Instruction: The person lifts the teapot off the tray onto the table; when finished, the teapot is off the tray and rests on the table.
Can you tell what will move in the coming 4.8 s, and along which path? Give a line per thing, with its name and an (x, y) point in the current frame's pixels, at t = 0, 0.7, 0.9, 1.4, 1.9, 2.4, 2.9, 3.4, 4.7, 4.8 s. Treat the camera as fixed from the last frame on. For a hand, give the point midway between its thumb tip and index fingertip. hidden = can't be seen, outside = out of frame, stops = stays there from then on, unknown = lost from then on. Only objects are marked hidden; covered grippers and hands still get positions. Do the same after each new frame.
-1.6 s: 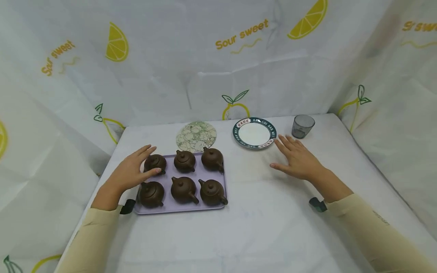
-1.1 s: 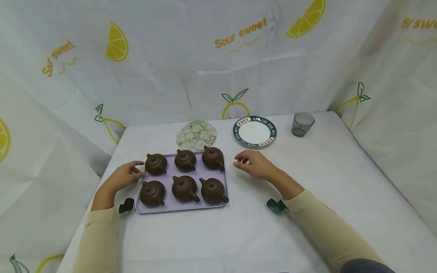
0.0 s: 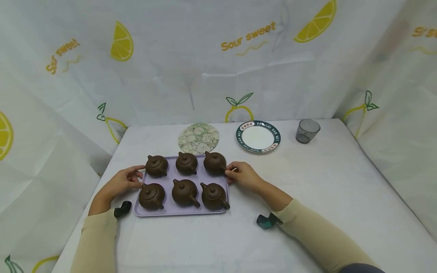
brown clay teapot: (214, 163) (241, 159) (243, 160) stops
brown clay teapot: (214, 196) (214, 196) (214, 196) (214, 196) (214, 196) (214, 196) (214, 195) (225, 187) (272, 160) (272, 159)
right hand: (231, 174) (258, 171) (260, 171) (260, 173) (248, 182) (231, 205) (231, 206) (245, 196) (289, 169) (288, 169)

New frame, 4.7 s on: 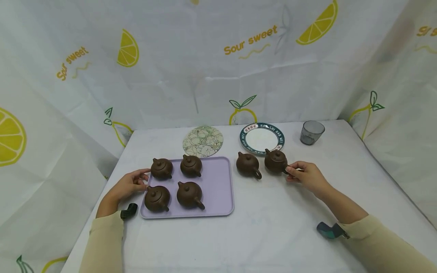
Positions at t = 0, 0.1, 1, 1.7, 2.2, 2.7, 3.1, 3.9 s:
brown clay teapot: (189, 195) (189, 195) (189, 195) (189, 195) (189, 195) (189, 194) (190, 195) (208, 180)
right hand: (293, 170) (293, 170) (292, 162) (230, 174) (202, 200) (202, 207) (203, 207) (227, 192)

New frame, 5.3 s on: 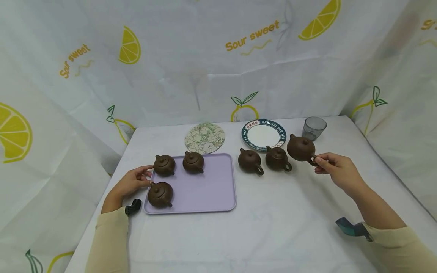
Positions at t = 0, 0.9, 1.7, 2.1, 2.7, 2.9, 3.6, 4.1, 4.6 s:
brown clay teapot: (300, 149) (305, 156) stops
right hand: (321, 160) (324, 165) (316, 155) (266, 156) (214, 171) (208, 170) (204, 171) (205, 171) (214, 174)

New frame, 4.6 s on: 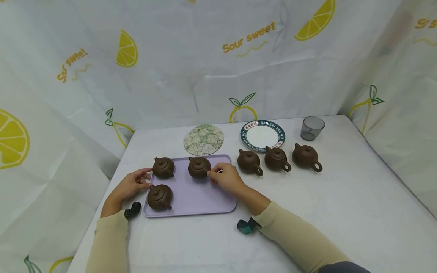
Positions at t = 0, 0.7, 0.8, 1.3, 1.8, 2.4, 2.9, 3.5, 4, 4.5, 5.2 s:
brown clay teapot: (199, 168) (226, 179) (230, 180) (247, 186) (251, 191) stops
brown clay teapot: (160, 197) (160, 197) (160, 197) (160, 197) (160, 197) (160, 197) (160, 197) (160, 197) (160, 197) (159, 198) (173, 196)
right hand: (214, 175) (245, 188) (249, 190) (266, 196) (270, 200) (271, 192) (230, 183) (187, 200) (174, 206) (172, 207) (190, 201)

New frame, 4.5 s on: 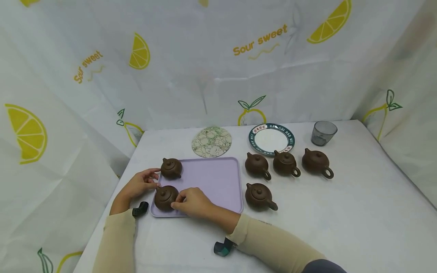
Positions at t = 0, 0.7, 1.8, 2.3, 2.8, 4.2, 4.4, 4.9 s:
brown clay teapot: (166, 198) (180, 197) (242, 182) (280, 182) (290, 192) stops
right hand: (179, 208) (197, 203) (264, 192) (302, 194) (312, 203) (210, 182) (196, 183) (183, 173)

